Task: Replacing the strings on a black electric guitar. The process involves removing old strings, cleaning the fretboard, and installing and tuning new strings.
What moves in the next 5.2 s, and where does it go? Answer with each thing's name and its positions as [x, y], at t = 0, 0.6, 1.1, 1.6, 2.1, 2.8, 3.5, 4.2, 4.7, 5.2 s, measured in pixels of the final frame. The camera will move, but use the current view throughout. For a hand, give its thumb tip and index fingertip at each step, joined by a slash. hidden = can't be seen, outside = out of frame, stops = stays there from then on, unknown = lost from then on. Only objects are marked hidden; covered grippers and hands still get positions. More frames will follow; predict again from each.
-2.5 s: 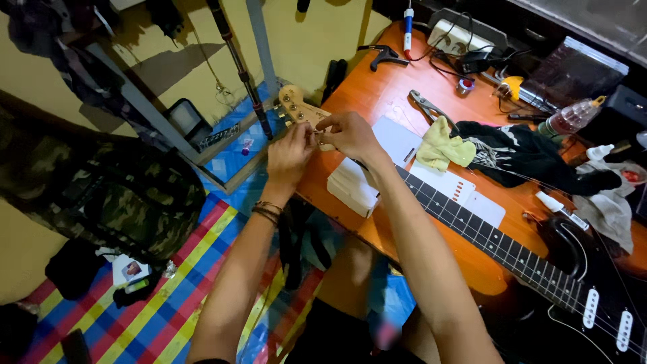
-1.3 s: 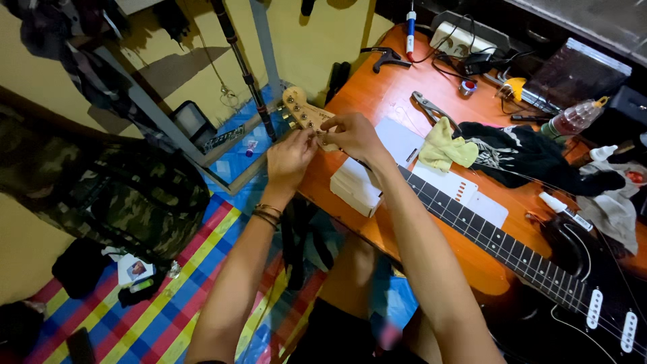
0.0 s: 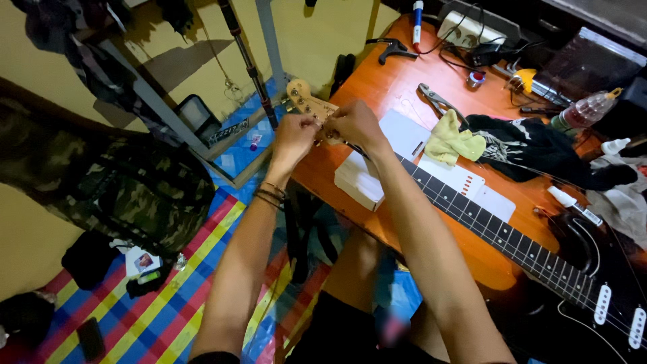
left hand: [316, 127]/[322, 127] [315, 126]/[320, 127] [314, 124]/[318, 126] [320, 126]/[321, 124] [323, 123]/[322, 122] [321, 124]/[308, 122] stops
right hand: [328, 123]/[327, 124] [327, 128]/[333, 133] [328, 126]/[338, 132] [329, 124]/[337, 130] [327, 126]/[337, 129] [325, 125]/[334, 130] [327, 127]/[336, 133] [326, 122]/[337, 128] [323, 123]/[330, 130] [327, 122]/[337, 128]

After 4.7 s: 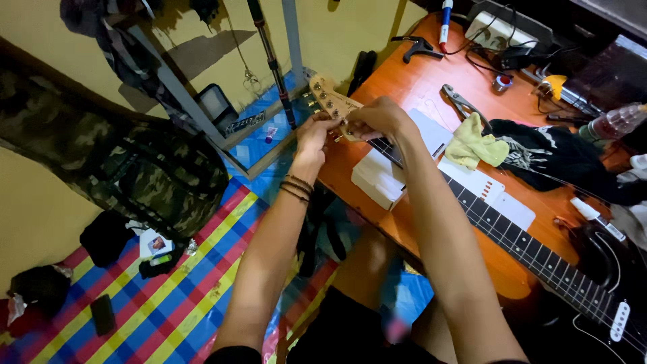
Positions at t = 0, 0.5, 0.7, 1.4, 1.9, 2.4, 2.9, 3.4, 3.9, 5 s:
left hand: [340, 119]/[329, 115] [340, 118]/[326, 116] [341, 117]/[329, 116] [340, 116]/[331, 114] [342, 117]/[339, 114] [340, 124]/[342, 120] [341, 116]/[340, 114] stops

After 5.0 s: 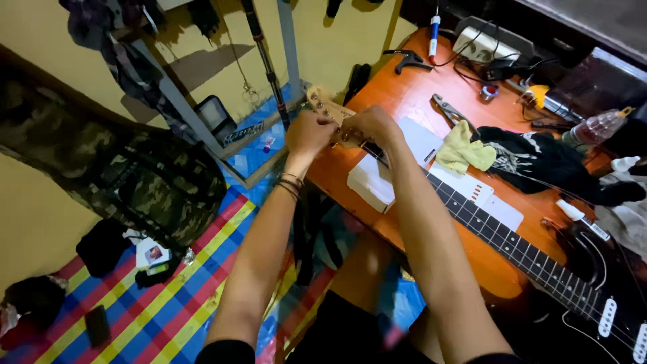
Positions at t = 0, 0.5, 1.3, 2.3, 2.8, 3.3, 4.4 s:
left hand: [334, 126]/[337, 124] [328, 133]/[332, 130] [328, 139]/[328, 143] [325, 138]/[323, 138] [326, 136]/[324, 142] [327, 141]/[324, 137] [326, 140]/[325, 145]

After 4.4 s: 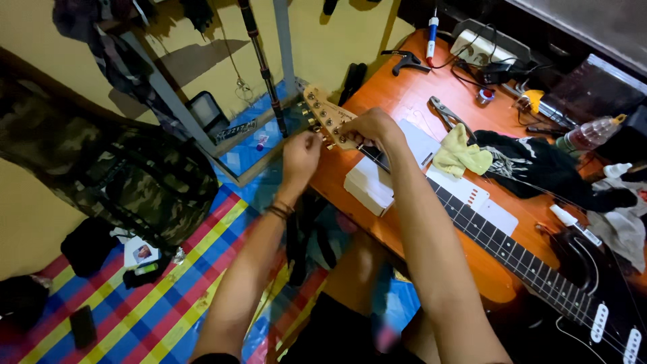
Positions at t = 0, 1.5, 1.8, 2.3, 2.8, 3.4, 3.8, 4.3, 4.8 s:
left hand: [323, 139]/[323, 145] [320, 139]/[321, 148] [326, 140]/[322, 135] [326, 133]/[320, 136] [337, 131]/[334, 129] [335, 130]/[332, 131] [324, 143]/[325, 135] [325, 138]/[325, 148] [327, 139]/[324, 135]

